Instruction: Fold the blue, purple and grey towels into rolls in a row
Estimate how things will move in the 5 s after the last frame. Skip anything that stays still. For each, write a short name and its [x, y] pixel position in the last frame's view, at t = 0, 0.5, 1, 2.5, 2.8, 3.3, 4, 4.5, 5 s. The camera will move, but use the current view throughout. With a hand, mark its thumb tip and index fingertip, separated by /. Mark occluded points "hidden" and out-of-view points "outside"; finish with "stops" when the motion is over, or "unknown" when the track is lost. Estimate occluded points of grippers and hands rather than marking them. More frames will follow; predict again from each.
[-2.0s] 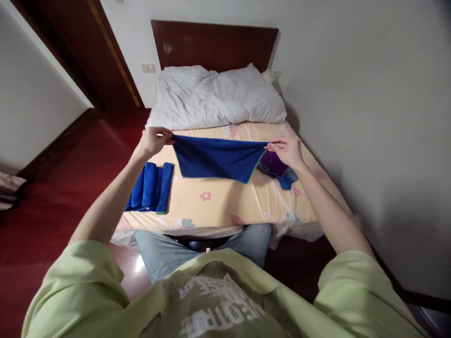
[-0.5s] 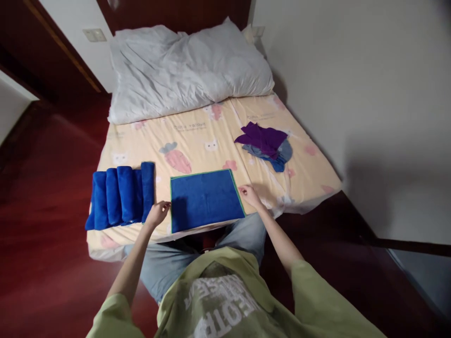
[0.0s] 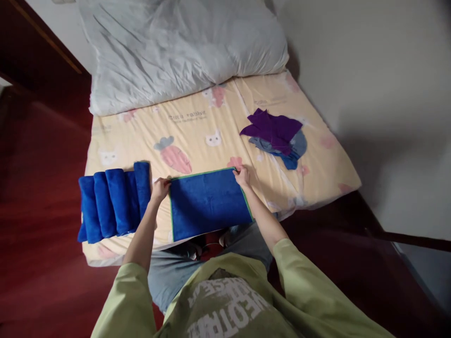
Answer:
blue towel with green trim: [209, 203] [209, 203] [210, 202] [205, 182] [205, 182] [205, 182] [204, 181] [207, 190] [206, 189]
left hand: [170, 184]/[171, 181] [169, 181]/[169, 181] [171, 179]/[170, 177] [201, 194]/[198, 184] [192, 205]/[186, 194] [179, 221]/[177, 211] [173, 221]/[178, 214] [173, 233]/[178, 226] [171, 227]/[173, 223]

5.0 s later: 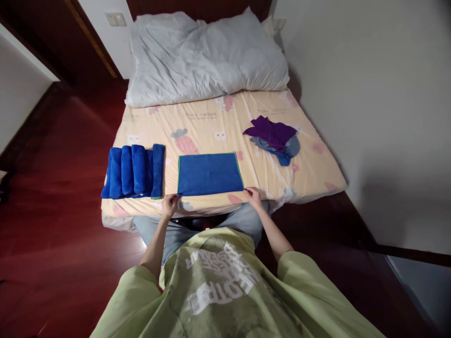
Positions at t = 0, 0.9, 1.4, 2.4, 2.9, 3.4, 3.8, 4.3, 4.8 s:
blue towel with green trim: [209, 175] [210, 173] [209, 173] [209, 173] [209, 173] [209, 174] [210, 184] [209, 180] [209, 180]
left hand: [177, 197]/[178, 195] [177, 189]/[177, 190] [178, 190]/[177, 189] [181, 196]/[185, 191] [181, 196]/[183, 186] [177, 196]/[181, 189] [177, 208]/[181, 200] [176, 198]/[176, 196] [174, 193]/[175, 194]
right hand: [245, 190]/[243, 190] [244, 183]/[243, 184] [243, 183]/[244, 183] [241, 189]/[237, 184] [242, 188]/[236, 185] [243, 190]/[237, 187] [246, 200]/[239, 195] [244, 190]/[243, 191] [244, 186]/[244, 189]

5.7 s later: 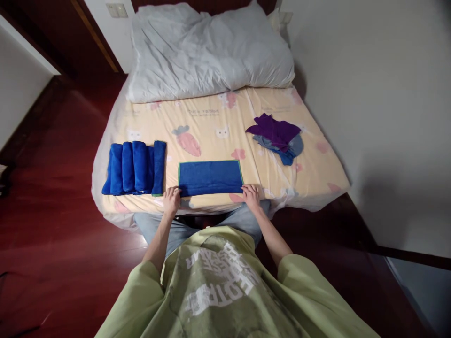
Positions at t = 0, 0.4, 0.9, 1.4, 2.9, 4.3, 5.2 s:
left hand: [178, 194]/[182, 190] [180, 198]/[183, 189] [178, 204]/[183, 196] [178, 190]/[178, 190] [182, 196]/[186, 186] [175, 185]/[176, 182] [180, 191]/[184, 183]

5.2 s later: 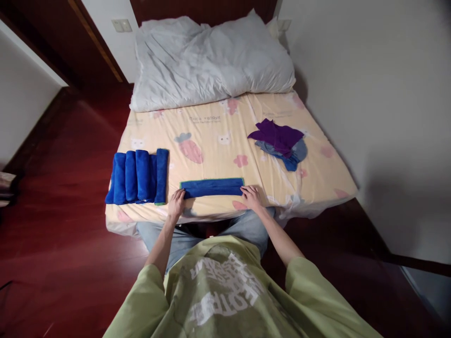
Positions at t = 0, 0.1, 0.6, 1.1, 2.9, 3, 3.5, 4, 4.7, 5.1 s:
blue towel with green trim: [212, 188] [212, 188] [212, 184] [212, 182] [157, 181] [156, 182] [158, 184] [156, 180] stops
left hand: [183, 199]/[187, 191] [183, 201]/[187, 190] [180, 190]/[180, 186] [179, 182]/[179, 181] [154, 150]/[159, 150] [155, 152]/[160, 151] [167, 166]/[166, 156] [204, 192]/[207, 183] [211, 195]/[212, 187] [205, 201]/[210, 196]
right hand: [244, 194]/[239, 189] [244, 196]/[239, 189] [242, 185]/[242, 183] [240, 179]/[242, 183] [158, 207]/[154, 206] [156, 207]/[154, 206] [156, 208]/[153, 204] [236, 194]/[234, 190] [291, 138]/[291, 141] [304, 110]/[303, 116]

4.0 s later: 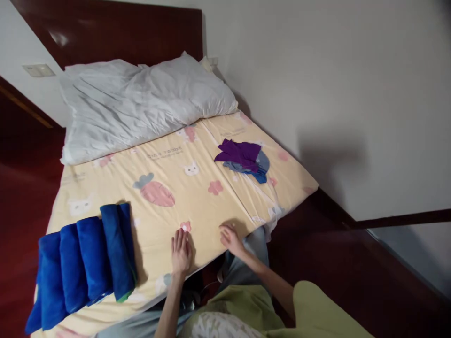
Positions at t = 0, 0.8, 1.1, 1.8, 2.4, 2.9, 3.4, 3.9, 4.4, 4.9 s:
purple towel: [239, 153] [239, 152] [247, 169] [247, 146] [224, 221] [178, 289] [117, 219] [114, 218] [144, 260] [177, 243]
left hand: [186, 244]/[187, 231] [195, 244]/[194, 233] [190, 257]/[194, 247] [185, 315]/[192, 307] [170, 317]/[153, 261] [94, 337]/[127, 302] unknown
right hand: [222, 233]/[218, 229] [254, 158]/[254, 159] [259, 141]/[259, 145] [270, 95]/[272, 105] [210, 192]/[210, 183] [174, 269]/[179, 256] [224, 216]/[218, 208] [252, 196]/[247, 191] [263, 210]/[262, 205] [308, 185]/[301, 189]

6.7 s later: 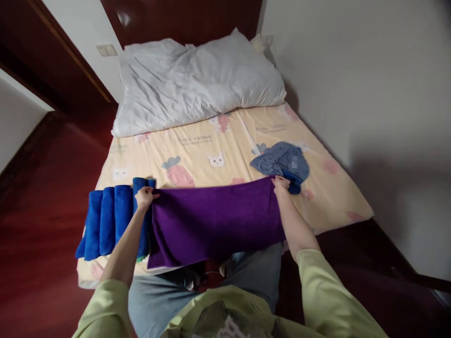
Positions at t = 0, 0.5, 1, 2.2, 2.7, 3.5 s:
purple towel: [215, 222] [217, 212] [218, 212] [215, 209] [216, 214] [214, 212]
left hand: [153, 188]/[153, 188] [159, 195]/[157, 191] [159, 223]/[159, 214] [155, 248]/[152, 245] [152, 252]/[153, 251] [165, 248]/[163, 240]

